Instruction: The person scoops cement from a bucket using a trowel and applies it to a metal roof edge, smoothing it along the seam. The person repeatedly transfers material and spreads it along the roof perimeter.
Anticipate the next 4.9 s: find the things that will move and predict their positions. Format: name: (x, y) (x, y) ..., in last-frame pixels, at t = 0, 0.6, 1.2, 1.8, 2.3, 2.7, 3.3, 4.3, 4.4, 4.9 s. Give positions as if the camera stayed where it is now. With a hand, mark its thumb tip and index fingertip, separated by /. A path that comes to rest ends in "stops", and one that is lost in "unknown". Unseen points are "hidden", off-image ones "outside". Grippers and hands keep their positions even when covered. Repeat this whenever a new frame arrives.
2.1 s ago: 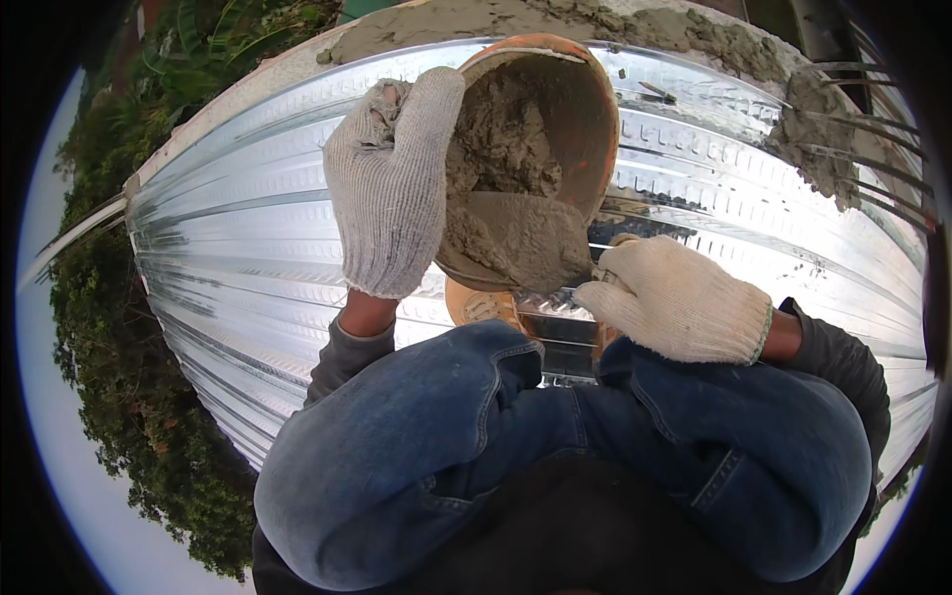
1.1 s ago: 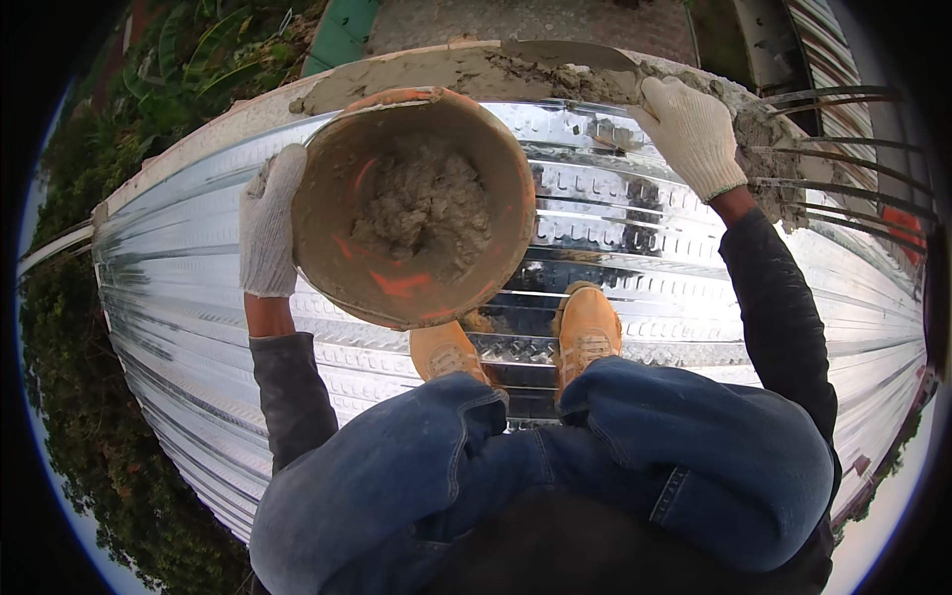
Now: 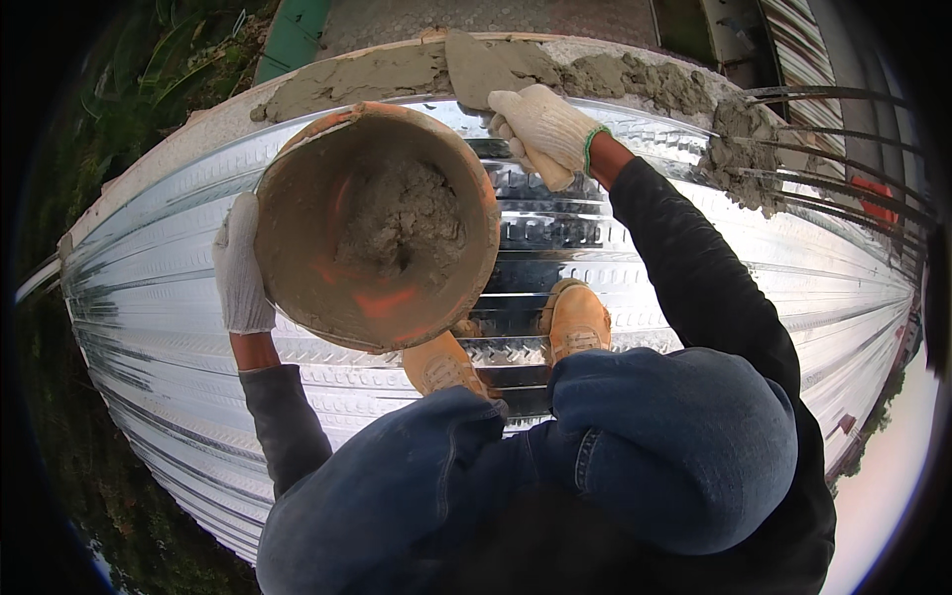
orange cement bucket: (378, 226) (387, 219) (420, 223) (422, 224) (420, 224) (418, 225) (463, 235) (447, 231) (442, 230) (457, 227)
wooden-handled trowel: (478, 74) (624, 64) (637, 84) (605, 84) (574, 86) (588, 72) (513, 230) (506, 227) (500, 174) (461, 244)
left hand: (245, 202)/(264, 195) (248, 199)/(267, 190) (281, 191)/(290, 181) (277, 194)/(292, 185) (279, 196)/(289, 182) (278, 200)/(289, 187) (403, 216)/(384, 180) (314, 196)/(328, 183) (307, 189)/(329, 181) (335, 169)/(349, 165)
right hand: (499, 100)/(504, 132) (624, 104)/(643, 129) (676, 129)/(699, 142) (654, 111)/(668, 102) (624, 112)/(645, 118) (631, 111)/(659, 136) (610, 274)/(634, 246) (575, 280)/(612, 261) (573, 235)/(602, 210) (563, 288)/(561, 259)

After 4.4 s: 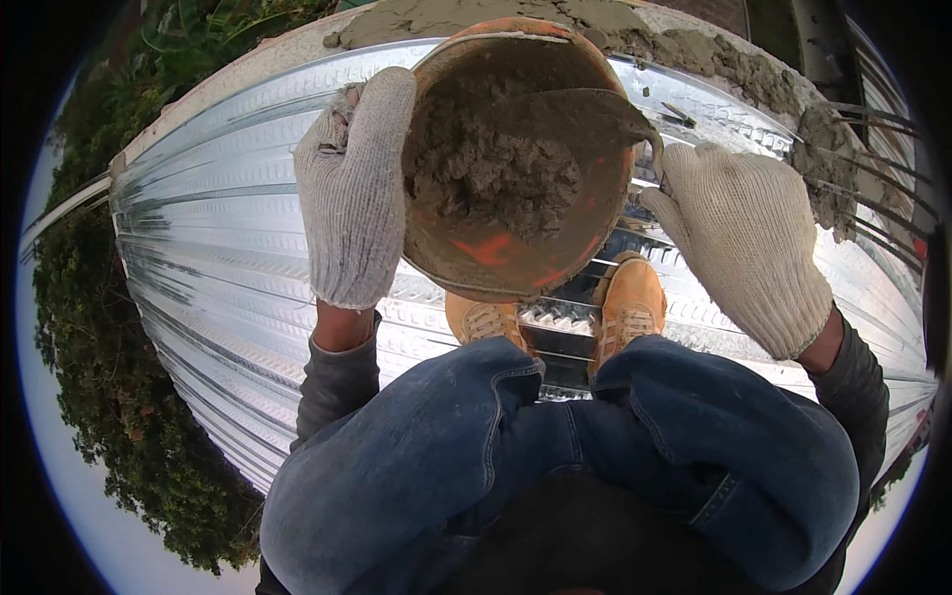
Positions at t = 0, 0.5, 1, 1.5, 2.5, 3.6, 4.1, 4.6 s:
orange cement bucket: (515, 159) (531, 159) (483, 149) (516, 169) (477, 150) (504, 164) stops
wooden-handled trowel: (583, 119) (532, 182) (474, 119) (535, 115) (710, 108) (692, 47) (654, 36) (682, 37)
left hand: (377, 93)/(402, 93) (410, 76)/(426, 80) (366, 67)/(399, 70) (396, 78)/(421, 83) (320, 85)/(352, 95) (356, 79)/(385, 92) (352, 80)/(378, 89) (346, 86)/(373, 96)
right hand: (651, 196)/(684, 178) (631, 251)/(634, 219) (604, 226)/(599, 184) (635, 214)/(624, 162) (761, 212)/(763, 232) (712, 82)/(729, 100) (674, 70)/(666, 99) (702, 71)/(713, 89)

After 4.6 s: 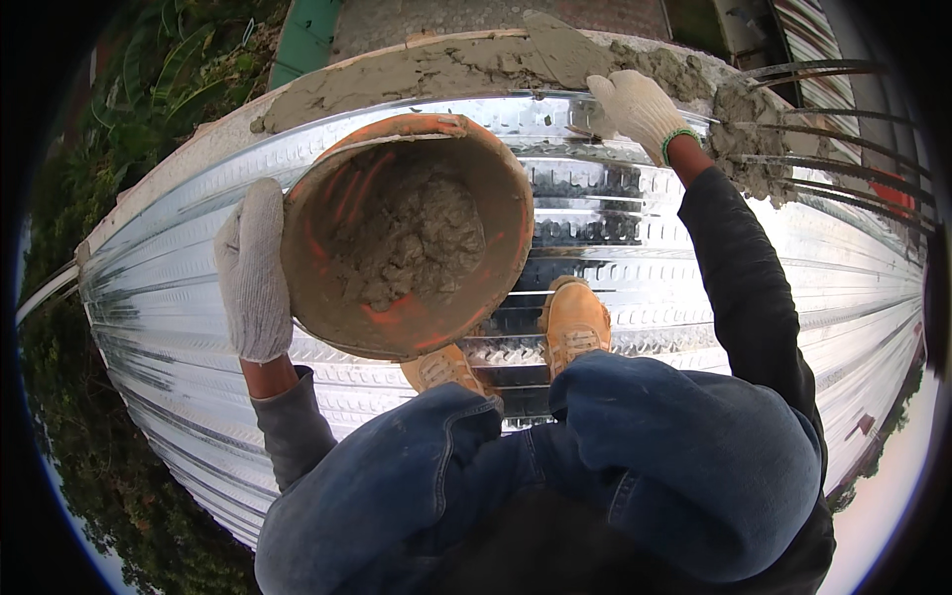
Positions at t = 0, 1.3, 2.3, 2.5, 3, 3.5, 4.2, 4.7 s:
wooden-handled trowel: (570, 55) (636, 46) (581, 48) (578, 49) (567, 53) (571, 29) (568, 25) (546, 36)
right hand: (594, 84)/(611, 97) (633, 91)/(655, 102) (570, 110)/(580, 117) (571, 109)/(581, 114) (561, 110)/(574, 112) (564, 89)/(579, 89) (553, 94)/(572, 94) (549, 87)/(559, 87)

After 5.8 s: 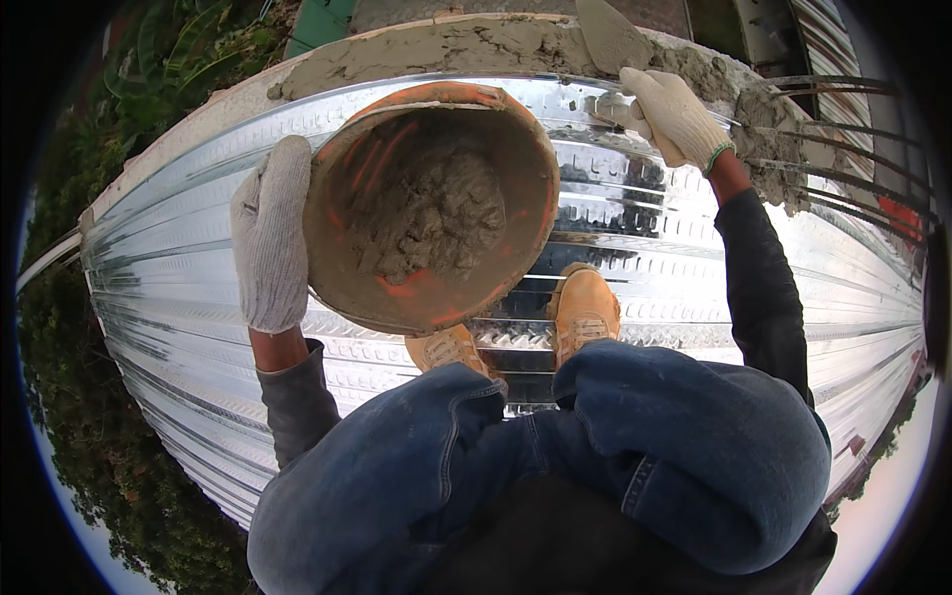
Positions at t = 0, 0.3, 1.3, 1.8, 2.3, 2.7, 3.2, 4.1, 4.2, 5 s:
orange cement bucket: (430, 208) (435, 207) (438, 209) (440, 210) (439, 210) (436, 209) (438, 204) (472, 212) (470, 209) (464, 217)
wooden-handled trowel: (613, 40) (591, 33) (644, 55) (622, 39) (636, 72) (675, 70) (706, 85) (572, 203) (575, 203) (513, 165)
left hand: (285, 152)/(311, 151) (292, 143)/(317, 144) (294, 152)/(317, 153) (294, 148)/(319, 149) (298, 147)/(321, 144) (293, 143)/(314, 139) (293, 137)/(318, 139) (411, 147)/(406, 135) (415, 147)/(410, 133) (398, 174)/(391, 135)
right hand: (627, 71)/(632, 102) (609, 67)/(620, 74) (661, 90)/(662, 118) (673, 88)/(690, 87) (685, 123)/(700, 121) (713, 126)/(725, 121) (720, 148)/(733, 148) (648, 242)/(675, 221) (652, 249)/(681, 229) (576, 211)/(602, 193)

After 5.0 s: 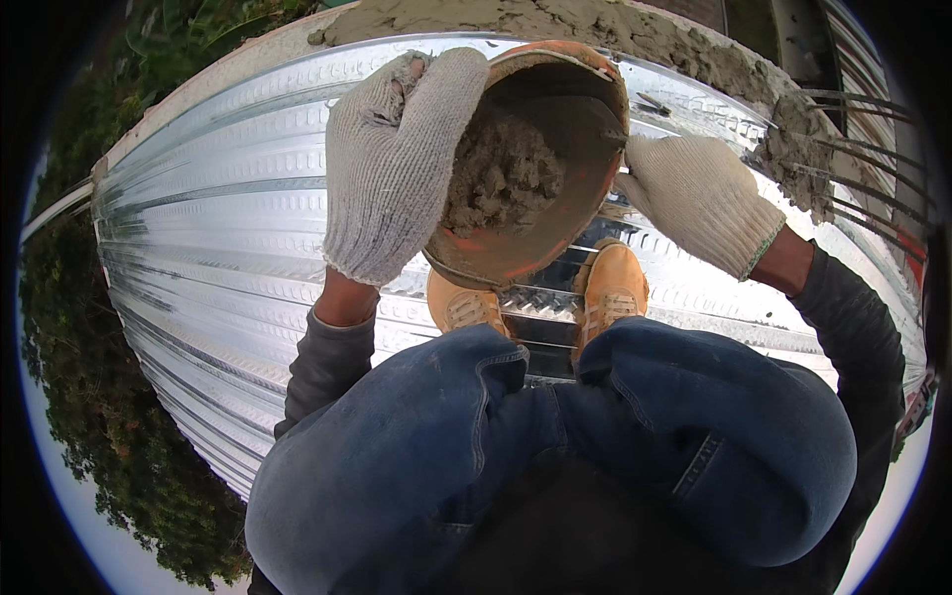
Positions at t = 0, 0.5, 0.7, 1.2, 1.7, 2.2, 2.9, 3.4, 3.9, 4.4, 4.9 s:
orange cement bucket: (524, 164) (484, 151) (499, 142) (515, 155) (522, 159) (508, 141) (480, 140) (473, 141) (487, 146) (508, 143) (534, 154)
wooden-handled trowel: (565, 128) (456, 204) (487, 133) (631, 153) (509, 204) (495, 205) (806, 112) (767, 93) (689, 38) (758, 75) (569, 141)
left hand: (462, 109)/(457, 72) (332, 99)/(350, 87) (357, 69)/(373, 60) (456, 107)/(439, 66) (411, 112)/(400, 83) (358, 80)/(366, 65) (334, 68)/(356, 70) (324, 71)/(346, 75) (339, 76)/(361, 78) (390, 62)/(399, 60) (472, 57)/(467, 73)
right hand: (624, 181)/(650, 168) (513, 243)/(536, 284) (547, 164)/(541, 220) (710, 222)/(735, 203) (571, 257)/(604, 250) (564, 283)/(569, 280) (812, 178)/(826, 190) (772, 120)/(757, 134) (698, 65)/(703, 109) (766, 143)/(765, 160) (666, 206)/(664, 182)

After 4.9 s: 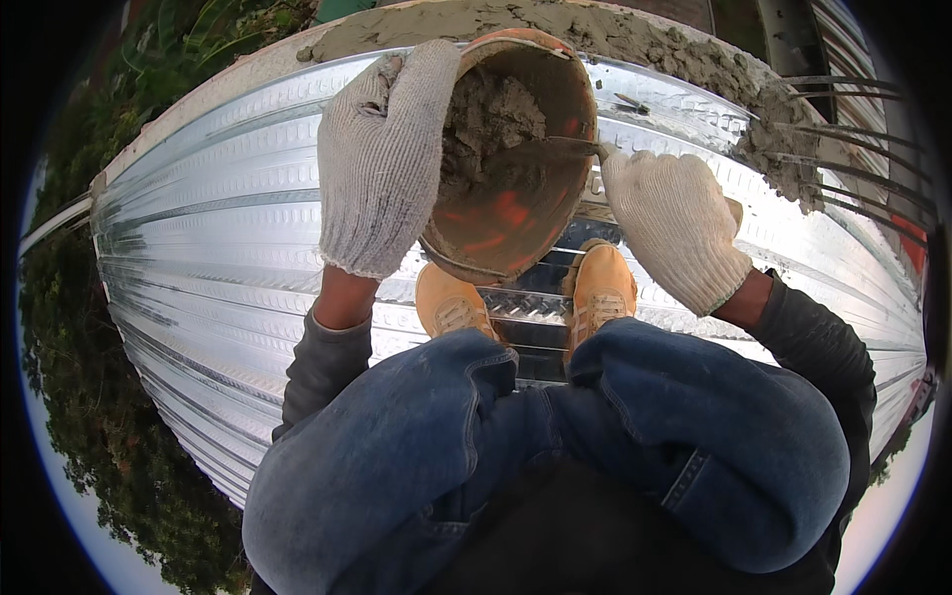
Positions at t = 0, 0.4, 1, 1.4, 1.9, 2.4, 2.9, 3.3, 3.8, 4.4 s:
orange cement bucket: (506, 156) (523, 163) (506, 170) (506, 167) (479, 159) (442, 148) (449, 148) (453, 146) (459, 155) (461, 148)
wooden-handled trowel: (547, 146) (543, 191) (543, 180) (517, 192) (456, 209) (565, 166) (749, 68) (714, 74) (684, 56) (634, 46)
left hand: (443, 70)/(442, 86) (467, 90)/(451, 76) (410, 92)/(410, 80) (393, 81)/(408, 88) (336, 100)/(362, 100) (300, 95)/(326, 100) (305, 91)/(330, 97) (309, 87)/(334, 94) (321, 96)/(342, 94) (325, 81)/(351, 93)
right hand: (645, 203)/(642, 179) (620, 244)/(629, 221) (619, 236)/(614, 219) (585, 231)/(597, 223) (506, 263)/(528, 276) (631, 246)/(644, 247) (759, 128)/(770, 137) (725, 109)/(717, 130) (697, 88)/(709, 107) (647, 76)/(652, 112)

